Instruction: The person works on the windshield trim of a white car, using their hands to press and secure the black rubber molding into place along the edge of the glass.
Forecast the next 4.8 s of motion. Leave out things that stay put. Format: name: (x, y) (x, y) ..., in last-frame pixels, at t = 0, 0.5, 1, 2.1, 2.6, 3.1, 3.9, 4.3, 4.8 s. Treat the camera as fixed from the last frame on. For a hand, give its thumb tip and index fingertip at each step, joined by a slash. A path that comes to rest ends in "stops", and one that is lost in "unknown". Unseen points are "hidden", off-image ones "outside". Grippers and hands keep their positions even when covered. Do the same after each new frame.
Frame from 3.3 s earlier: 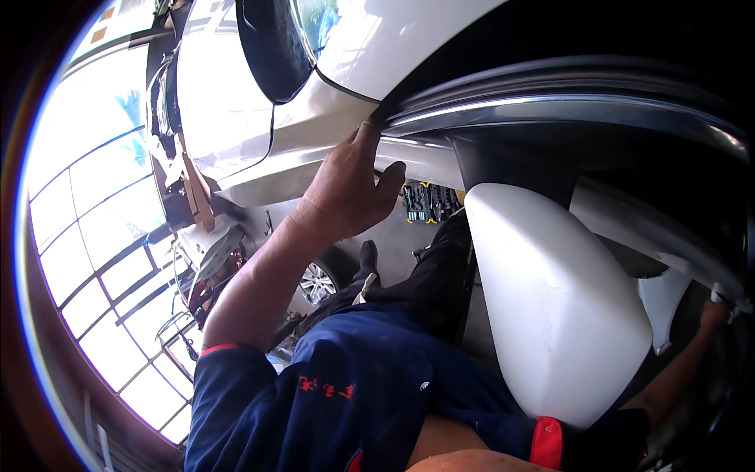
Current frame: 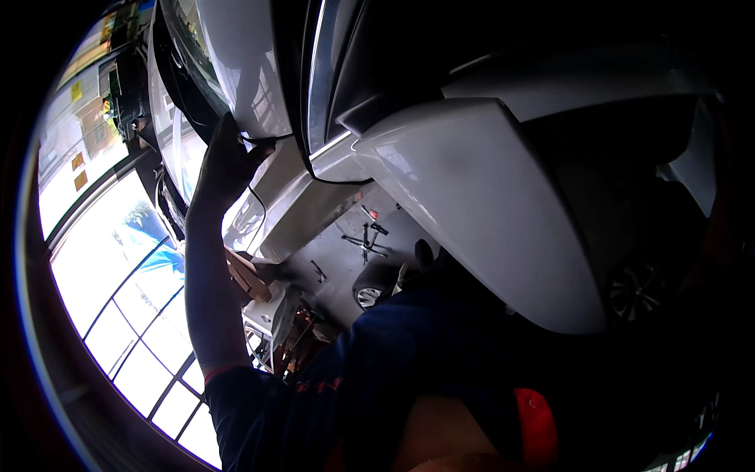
white car front door with side mirror: hidden hidden (562, 36) (408, 128) stops
left hand: (270, 144)/(245, 111) (263, 143)/(250, 110) (275, 122)/(258, 104) (246, 91)/(239, 73) (299, 109)/(247, 69) (279, 70)/(284, 47) (297, 39)/outside outside (367, 269)/(374, 260)

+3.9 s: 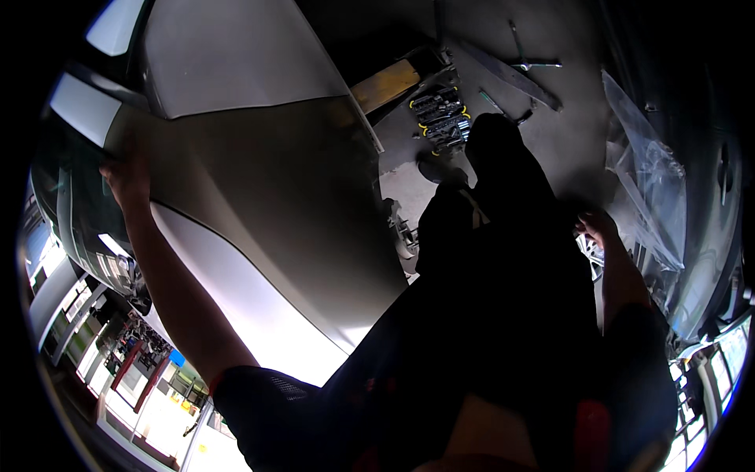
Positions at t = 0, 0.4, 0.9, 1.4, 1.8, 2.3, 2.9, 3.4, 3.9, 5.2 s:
left hand: (138, 135)/(111, 162) (108, 170)/(84, 172) (499, 224)/(493, 213) (453, 202)/(450, 202) (449, 238)/(447, 239) (510, 249)/(508, 248) (628, 260)/(627, 258) (660, 201)/(659, 196) (632, 250)/(631, 243) (607, 365)/(608, 360)
right hand: (578, 214)/(576, 217) (576, 188)/(575, 192) (576, 139)/(571, 141) (528, 169)/(524, 171) (551, 148)/(549, 151) (624, 167)/(622, 170) (608, 64)/(611, 66) (553, 146)/(550, 142) (528, 248)/(528, 242) (549, 399)/(547, 396)

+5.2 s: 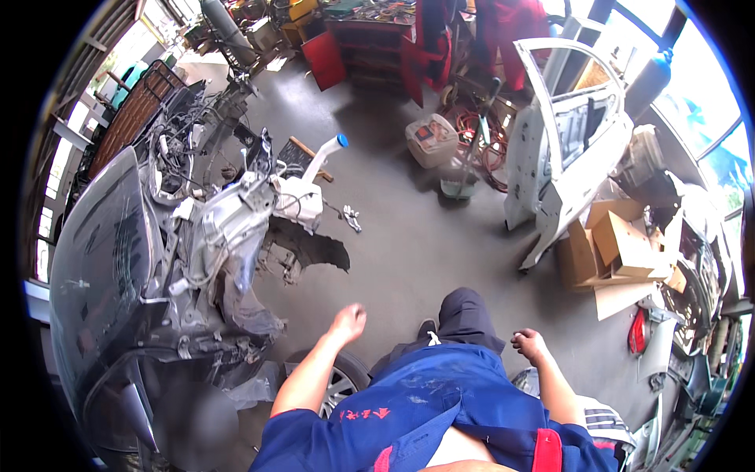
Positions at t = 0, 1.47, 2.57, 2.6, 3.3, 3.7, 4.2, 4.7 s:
left hand: (364, 315)/(362, 311) (295, 96)/(296, 100) (275, 58)/(275, 61) (277, 56)/(278, 60) (290, 58)/(290, 62) (296, 50)/(297, 54) (322, 33)/(323, 36) (344, 18)/(346, 18)
right hand: (517, 335)/(514, 335) (391, 62)/(392, 66) (362, 51)/(364, 54) (364, 51)/(365, 54) (371, 24)/(376, 24) (374, 26)/(378, 29) (374, 26)/(377, 30) (373, 56)/(373, 61)

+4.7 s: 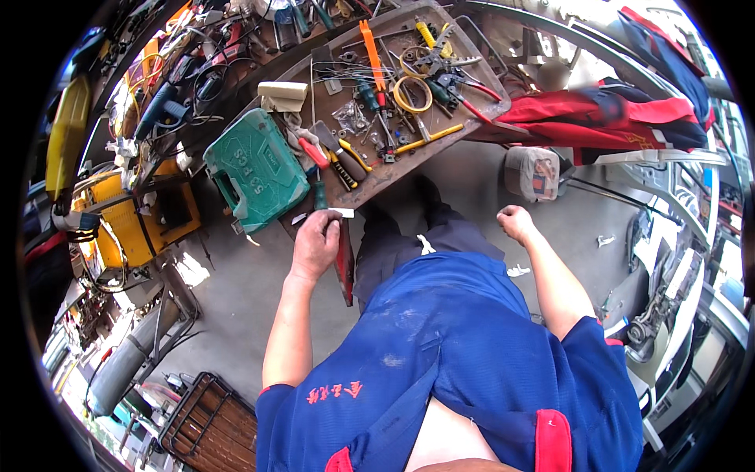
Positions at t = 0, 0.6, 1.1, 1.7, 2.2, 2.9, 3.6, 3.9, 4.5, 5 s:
green-handled screwdriver: (440, 93) (440, 84) (427, 97) (577, 253) (593, 249) (631, 260) (657, 259) (657, 289) (653, 331) (652, 354)
left hand: (336, 223)/(337, 217) (372, 314)/(370, 313) (368, 320)/(368, 318) (565, 244)/(556, 245) (586, 248)/(580, 248) (631, 255)/(628, 253) (657, 256)/(655, 255) (650, 248)/(647, 247) (653, 328)/(652, 326) (651, 353)/(651, 353)
right hand: (499, 217)/(498, 217) (439, 101)/(440, 87) (429, 113)/(438, 107) (558, 277)/(558, 266) (593, 327)/(589, 323) (621, 317)/(617, 317) (634, 320)/(630, 321) (646, 338)/(644, 337) (612, 341)/(611, 339) (608, 389)/(608, 386)

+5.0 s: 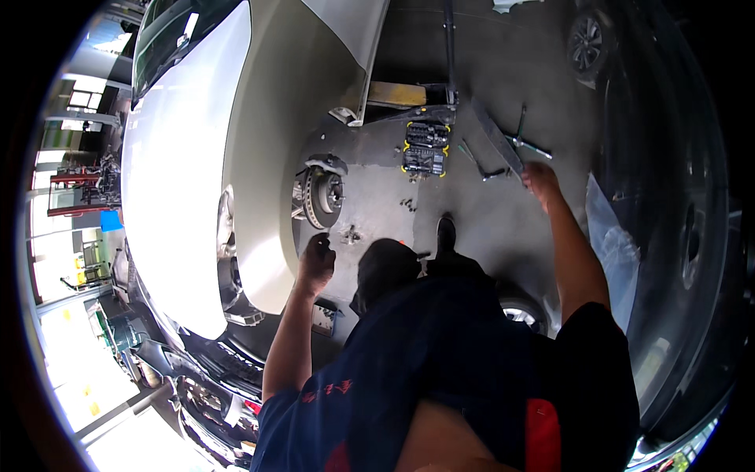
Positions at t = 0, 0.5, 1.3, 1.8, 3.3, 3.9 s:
green-handled screwdriver: (323, 240) (244, 26) outside outside outside outside
long black jack handle: (449, 41) (449, 41) (473, 29) (508, 14) outside (603, 44)
left hand: (330, 249)/(328, 236) (250, 37)/(251, 37) outside outside outside outside
right hand: (528, 168)/(523, 174) (454, 98)/(456, 103) (453, 8)/(452, 12) (488, 13)/(487, 19) outside (627, 43)/(627, 40)

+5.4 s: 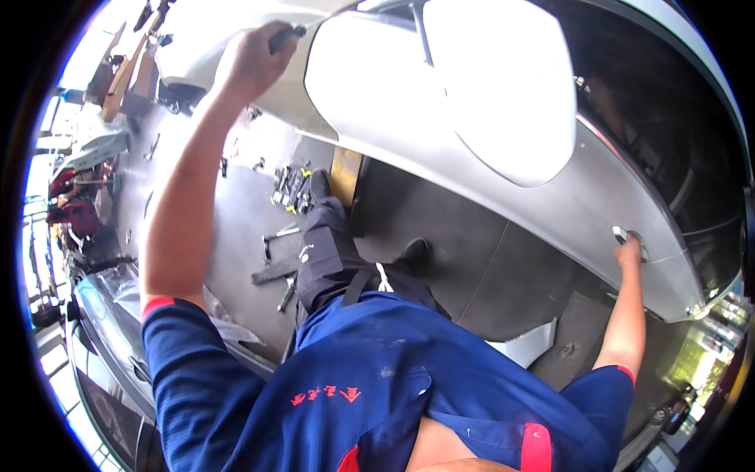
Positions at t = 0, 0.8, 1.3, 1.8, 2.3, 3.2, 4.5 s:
white car front door with side mirror: (531, 201) (510, 218) (505, 211) (488, 198) (486, 192) (488, 190) (494, 185)
green-handled screwdriver: (289, 34) (286, 19) (300, 16) outside outside outside outside
left hand: (294, 40)/(290, 29) (284, 22)/(283, 16) (293, 24)/(298, 9) outside outside outside outside
right hand: (622, 244)/(628, 236) (604, 276)/(612, 280) (590, 317)/(599, 321) (593, 309)/(603, 312) (599, 299)/(606, 301) (603, 290)/(611, 290) (608, 277)/(619, 275)

